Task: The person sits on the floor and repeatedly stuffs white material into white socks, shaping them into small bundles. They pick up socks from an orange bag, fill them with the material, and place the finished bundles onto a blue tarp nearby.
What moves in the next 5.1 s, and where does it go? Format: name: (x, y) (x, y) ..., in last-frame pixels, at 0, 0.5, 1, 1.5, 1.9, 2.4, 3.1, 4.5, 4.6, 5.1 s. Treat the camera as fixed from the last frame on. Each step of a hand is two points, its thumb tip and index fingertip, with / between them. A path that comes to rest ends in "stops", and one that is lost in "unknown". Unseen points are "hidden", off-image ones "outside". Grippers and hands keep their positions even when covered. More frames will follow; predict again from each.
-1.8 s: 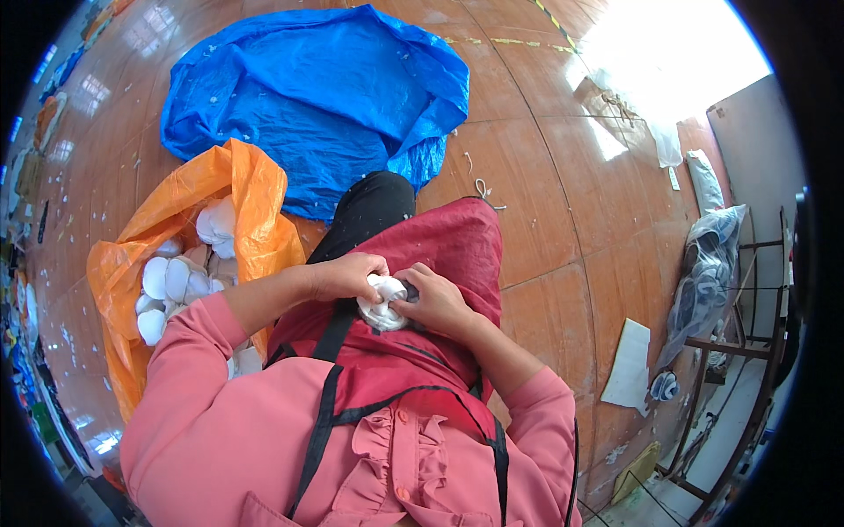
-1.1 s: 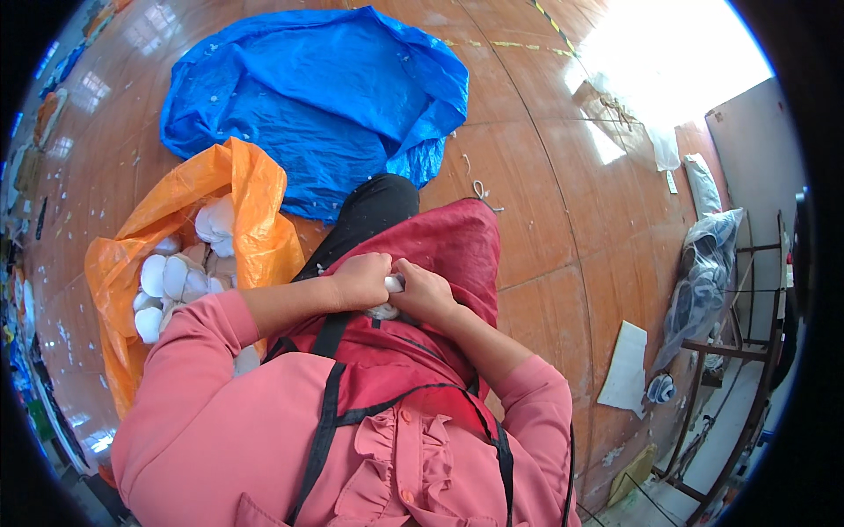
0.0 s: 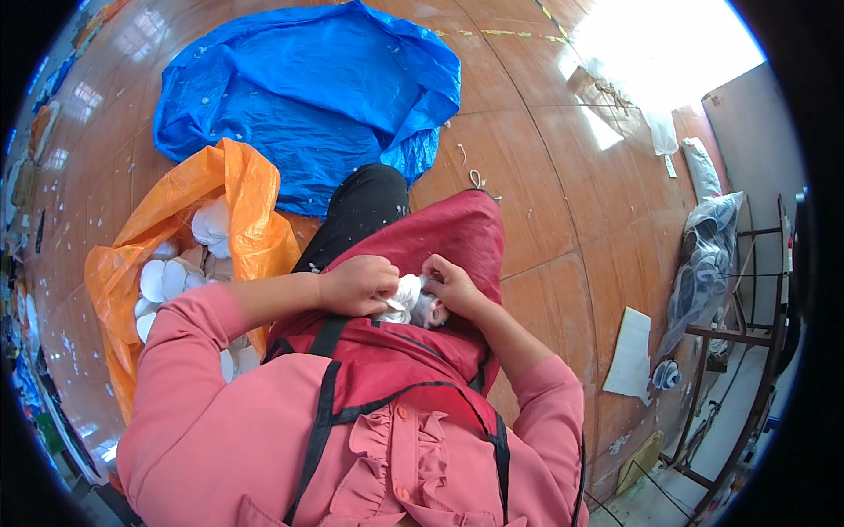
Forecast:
white plush doll with grey head: (410, 303) (407, 282) (406, 287) (423, 273) (424, 288) (428, 294) (413, 269) (419, 248) (417, 242) (415, 254)
left hand: (387, 310)/(381, 297) (376, 260)/(373, 255) (374, 259)/(367, 253) (384, 253)/(382, 242) (399, 284)/(401, 266) (406, 277)/(400, 275) (400, 240)/(401, 235) (404, 245)/(402, 221) (406, 243)/(400, 215) (408, 269)/(408, 243)
right hand: (420, 288)/(423, 276) (432, 277)/(430, 265) (423, 299)/(424, 276) (445, 273)/(434, 265) (437, 277)/(424, 274) (431, 268)/(418, 270) (421, 280)/(432, 263) (406, 292)/(414, 286) (402, 290)/(409, 283) (422, 280)/(436, 266)

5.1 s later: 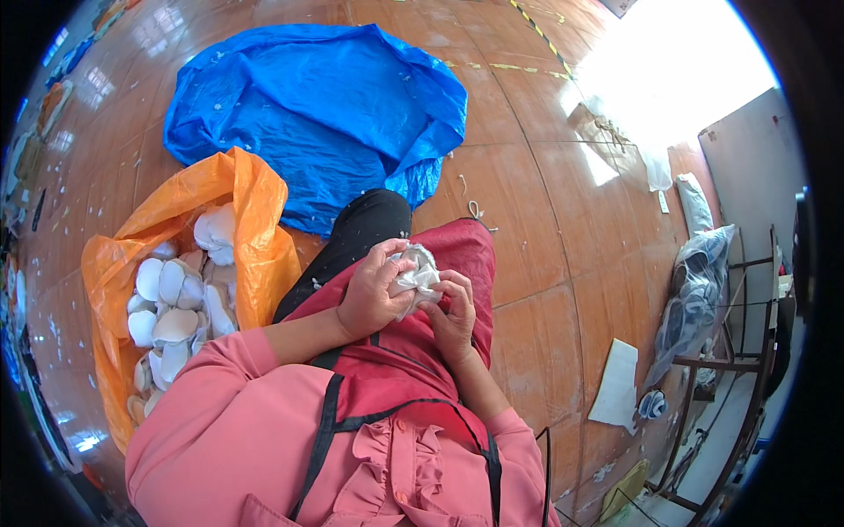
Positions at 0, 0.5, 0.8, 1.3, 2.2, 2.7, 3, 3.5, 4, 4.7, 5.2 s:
white plush doll with grey head: (415, 277) (417, 292) (417, 306) (427, 332) (417, 293) (412, 282) (408, 285) (418, 292) (404, 296) (419, 272) (402, 266)
left hand: (408, 290)/(411, 265) (402, 301)/(410, 279) (398, 302)/(410, 290) (419, 339)/(440, 310) (414, 304)/(425, 265) (405, 272)/(411, 259) (392, 260)/(397, 244) (419, 278)/(423, 265) (393, 253)/(398, 255) (410, 259)/(423, 241) (396, 226)/(395, 225)
right hand: (420, 301)/(434, 289) (433, 297)/(436, 295) (436, 300)/(437, 300) (436, 295)/(438, 292) (449, 261)/(445, 260) (412, 306)/(426, 302) (417, 315)/(431, 315) (418, 310)/(432, 298) (420, 313)/(434, 310) (402, 305)/(429, 257) (443, 270)/(439, 260)

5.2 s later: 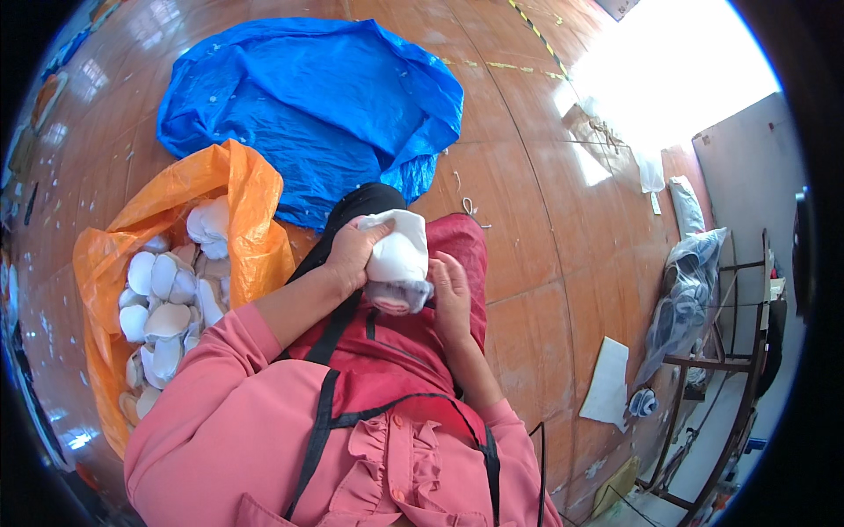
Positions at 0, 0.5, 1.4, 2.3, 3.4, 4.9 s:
white plush doll with grey head: (397, 261) (406, 246) (428, 282) (435, 286) (429, 298) (405, 247)
left hand: (392, 220)/(390, 219) (386, 228)/(395, 221) (420, 278)/(424, 244) (418, 318)/(430, 268) (396, 302)/(401, 298) (400, 246)/(396, 224)
right hand: (438, 265)/(434, 255) (428, 284)/(416, 265) (435, 290)/(412, 285) (447, 303)/(423, 282) (425, 332)/(414, 312) (433, 274)/(437, 253)

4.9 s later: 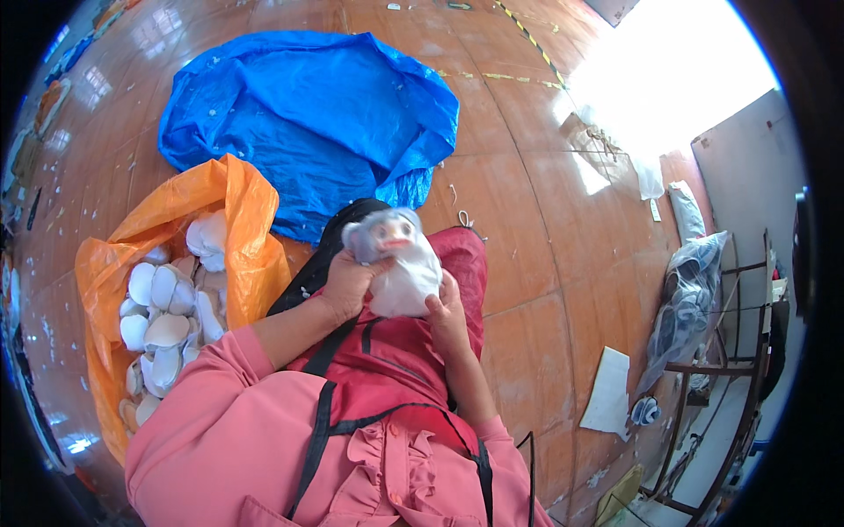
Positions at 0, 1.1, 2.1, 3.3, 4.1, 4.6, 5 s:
white plush doll with grey head: (397, 262) (410, 276) (396, 191) (382, 65) stops
flat white fabric doll shell: hidden hidden hidden hidden hidden (263, 197) (398, 240)
left hand: (392, 261)/(389, 240) (409, 280)/(405, 259) (376, 172)/(371, 166) (277, 340)/(271, 339) (255, 306)/(249, 308) (245, 216)/(243, 204) (370, 253)/(375, 237)
right hand: (426, 289)/(430, 268) (410, 304)/(421, 276) (432, 293)/(429, 285) (428, 292)/(426, 284) (440, 274)/(439, 268) (421, 259)/(418, 249) (437, 275)/(430, 247)

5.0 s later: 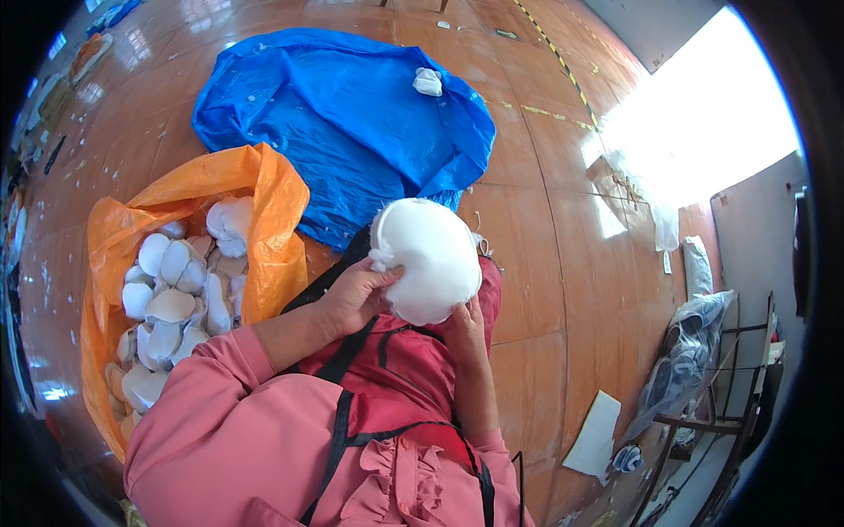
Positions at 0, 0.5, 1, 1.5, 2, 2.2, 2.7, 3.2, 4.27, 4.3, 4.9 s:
flat white fabric doll shell: (426, 260) (427, 270) (423, 280) (429, 291) (406, 292) (404, 308) (410, 316) (413, 316) (440, 354) stops
small white tuft of fluff: hidden hidden (483, 289) (487, 298) (475, 312) (443, 288) stops
left hand: (398, 268)/(404, 253) (418, 292)/(410, 268) (400, 277)/(409, 265) (407, 291)/(410, 271) (386, 315)/(401, 307) (384, 332)/(400, 330) (387, 341)/(401, 342) (393, 339)/(404, 342) (422, 370)/(430, 368) (423, 373)/(432, 372) (421, 380)/(431, 376)
right hand: (458, 300)/(454, 271) (428, 304)/(451, 273) (489, 291)/(490, 287) (479, 299)/(477, 294) (480, 307)/(483, 307) (456, 299)/(458, 297) (438, 292)/(440, 286) (439, 283)/(432, 271) (452, 332)/(448, 328) (452, 335)/(449, 333) (459, 324)/(461, 317)

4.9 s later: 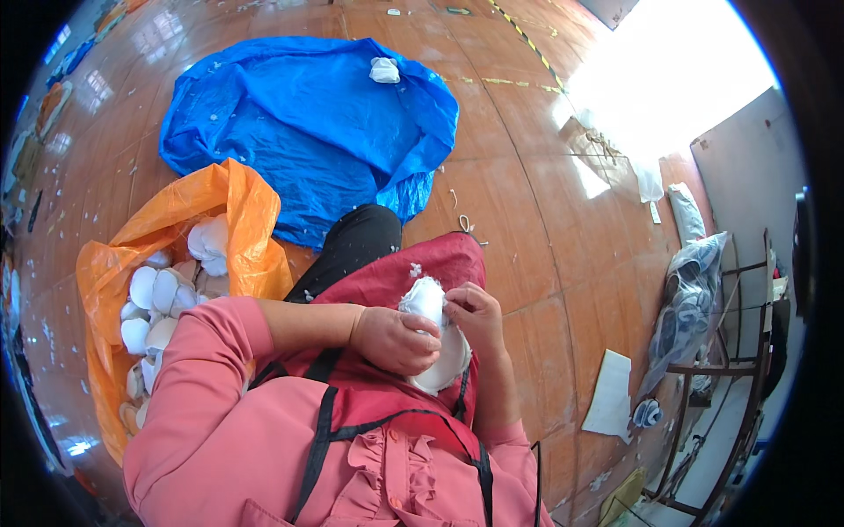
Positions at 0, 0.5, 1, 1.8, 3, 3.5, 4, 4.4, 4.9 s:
flat white fabric doll shell: (435, 335) (434, 342) (442, 299) (426, 279) (417, 288) (406, 299) (411, 292) (419, 272) (411, 273)
left hand: (415, 365)/(424, 360) (416, 363)/(424, 360) (422, 306)/(420, 254) (417, 306)/(411, 257) (394, 275)/(393, 252) (365, 236)/(359, 237) (220, 256)/(227, 232) (365, 290)/(367, 283) (390, 285)/(393, 274)
right hand: (445, 303)/(446, 295) (442, 315)/(434, 327) (467, 290)/(462, 303) (399, 323)/(396, 314) (438, 294)/(443, 278) (433, 298)/(434, 284) (448, 282)/(442, 273) (447, 276)/(430, 268) (441, 277)/(421, 270)

